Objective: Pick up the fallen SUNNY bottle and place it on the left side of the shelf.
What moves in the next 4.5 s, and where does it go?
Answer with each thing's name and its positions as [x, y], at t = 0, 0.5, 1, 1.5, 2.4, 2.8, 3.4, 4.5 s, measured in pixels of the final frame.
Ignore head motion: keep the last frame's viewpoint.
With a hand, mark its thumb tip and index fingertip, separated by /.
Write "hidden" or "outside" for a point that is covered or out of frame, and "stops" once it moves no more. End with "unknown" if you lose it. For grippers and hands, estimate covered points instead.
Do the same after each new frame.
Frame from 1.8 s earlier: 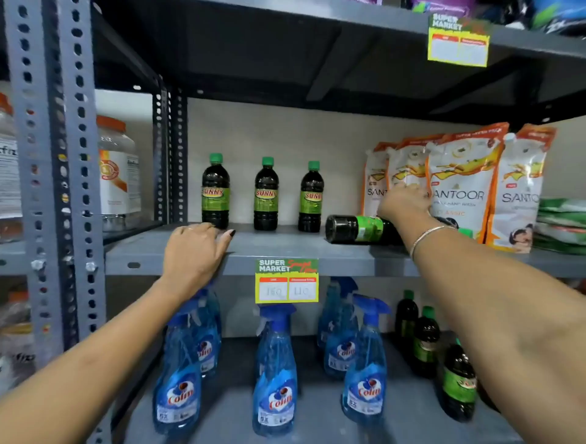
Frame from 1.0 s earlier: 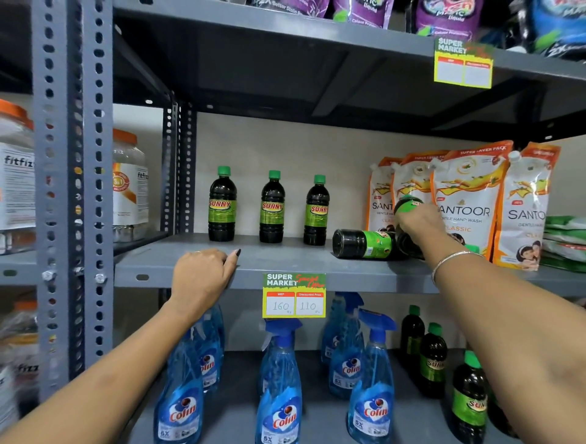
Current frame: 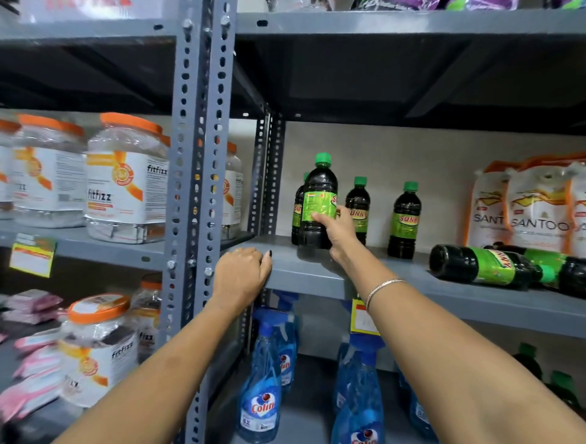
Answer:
dark SUNNY bottle with green cap: [320, 203] [303, 215] [302, 213] [303, 214] [303, 214] [304, 213] [302, 213] [307, 213]
right hand: [311, 217]/[327, 208] [297, 232]/[312, 216] [304, 234]/[302, 219] [297, 243]/[301, 231] [289, 243]/[309, 240] [285, 246]/[309, 240] [282, 242]/[319, 233] [288, 242]/[325, 233]

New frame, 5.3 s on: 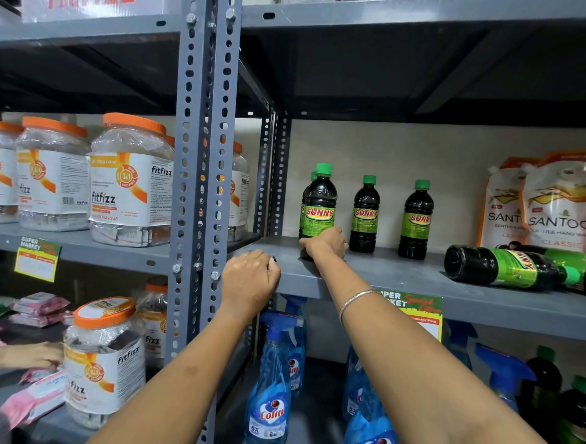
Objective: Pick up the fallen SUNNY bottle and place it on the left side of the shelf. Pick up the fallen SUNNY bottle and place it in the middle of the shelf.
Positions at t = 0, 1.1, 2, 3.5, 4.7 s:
dark SUNNY bottle with green cap: [510, 267] [510, 267] [510, 267] [509, 271] [396, 216]
left hand: [269, 258]/[263, 277] [358, 262]/[335, 288] [356, 260]/[335, 289] [355, 259]/[337, 288] [353, 262]/[336, 284]
right hand: [301, 240]/[332, 233] [465, 213]/[487, 216] [483, 235]/[484, 232] [467, 263]/[493, 269] [385, 226]/[398, 206]

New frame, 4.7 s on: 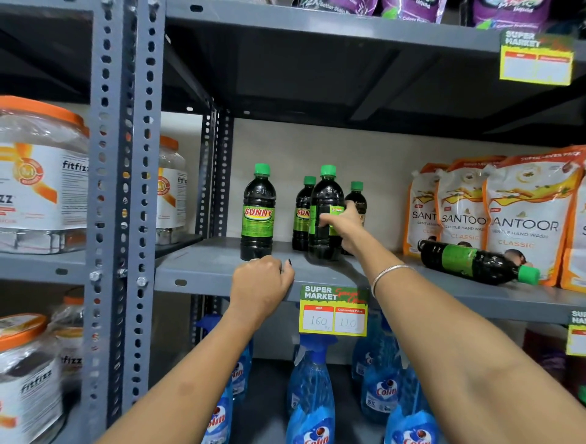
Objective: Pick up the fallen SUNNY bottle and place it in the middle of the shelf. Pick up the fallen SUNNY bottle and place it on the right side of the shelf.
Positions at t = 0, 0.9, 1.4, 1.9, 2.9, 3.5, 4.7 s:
right hand: [320, 225]/[333, 206] [318, 233]/[322, 218] [308, 241]/[316, 233] [306, 248]/[330, 240] [305, 245]/[343, 238] [304, 246]/[341, 239] [371, 243]/[405, 230]

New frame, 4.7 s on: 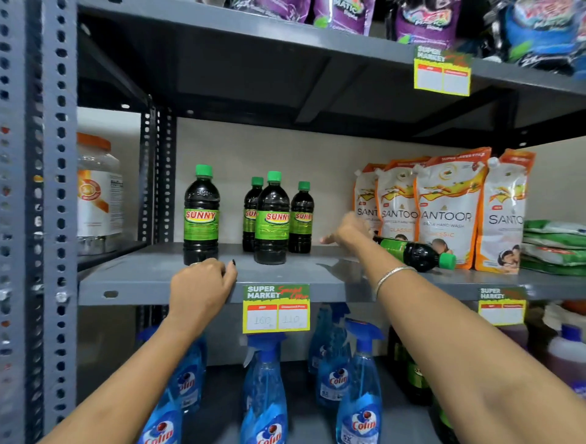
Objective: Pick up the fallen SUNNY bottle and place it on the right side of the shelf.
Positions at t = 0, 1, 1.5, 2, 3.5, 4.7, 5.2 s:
dark SUNNY bottle with green cap: [410, 254] [406, 252] [387, 228] [339, 222] [335, 222] stops
right hand: [316, 240]/[347, 226] [392, 250]/[400, 235] [375, 235]/[371, 214] [333, 232]/[319, 217] [320, 242]/[341, 234] [318, 246]/[347, 241] [318, 245]/[351, 239]

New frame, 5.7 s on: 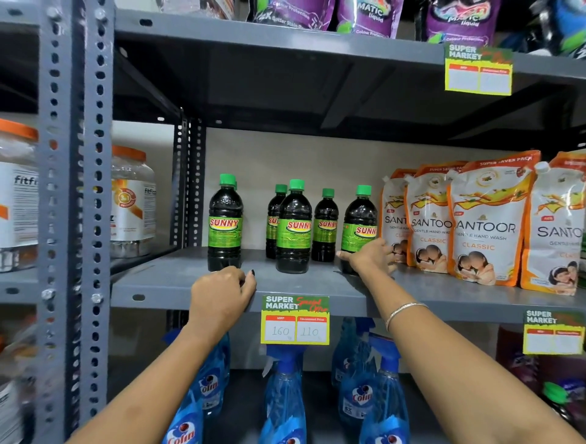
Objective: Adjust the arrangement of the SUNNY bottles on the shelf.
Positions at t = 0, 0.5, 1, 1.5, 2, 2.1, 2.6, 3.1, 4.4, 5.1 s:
dark SUNNY bottle with green cap: [225, 225] [226, 224] [225, 224] [213, 224] stops
dark SUNNY bottle with green cap: [294, 228] [295, 226] [294, 226] [272, 226] stops
dark SUNNY bottle with green cap: [360, 231] [360, 232] [360, 232] [360, 232] [360, 232] [360, 232] [360, 232] [360, 232] [342, 230] [342, 231]
left hand: [249, 269]/[238, 295] [242, 253]/[206, 242] [236, 253]/[214, 244] [225, 254]/[207, 244] [225, 253]/[205, 243] [227, 253]/[203, 242] [226, 253]/[199, 241] [262, 228]/[237, 207] [282, 257]/[256, 246] [280, 259]/[264, 245]
right hand: [337, 250]/[381, 244] [273, 251]/[314, 243] [274, 253]/[308, 246] [255, 253]/[291, 245] [255, 253]/[291, 245] [256, 253]/[290, 245] [256, 253]/[290, 246] [316, 242]/[343, 224] [323, 253]/[351, 251] [324, 252]/[348, 251]

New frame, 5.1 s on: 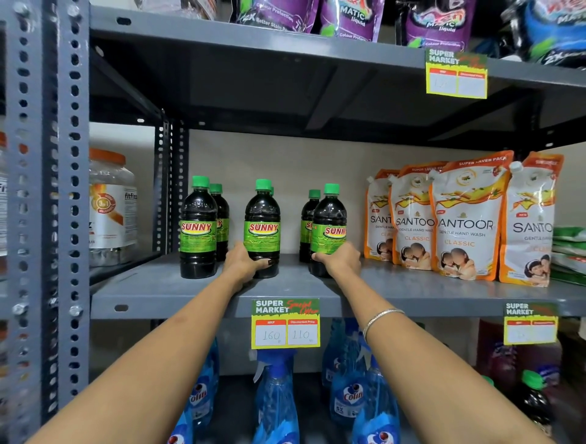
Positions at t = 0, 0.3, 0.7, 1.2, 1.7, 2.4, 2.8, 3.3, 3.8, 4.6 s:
left hand: [267, 262]/[251, 249] [267, 262]/[252, 250] [267, 262]/[254, 249] [212, 244]/[209, 247] [157, 258]/[148, 280] [152, 278]/[143, 297] [153, 275]/[145, 297] [154, 272]/[143, 297] [153, 286]/[147, 304] [154, 287]/[146, 304]
right hand: [311, 254]/[335, 251] [313, 254]/[339, 248] [314, 254]/[340, 247] [287, 222]/[324, 208] [187, 248]/[226, 238] [179, 255]/[213, 244] [177, 256]/[211, 246] [175, 257]/[212, 252] [243, 247]/[280, 231] [245, 251]/[278, 243]

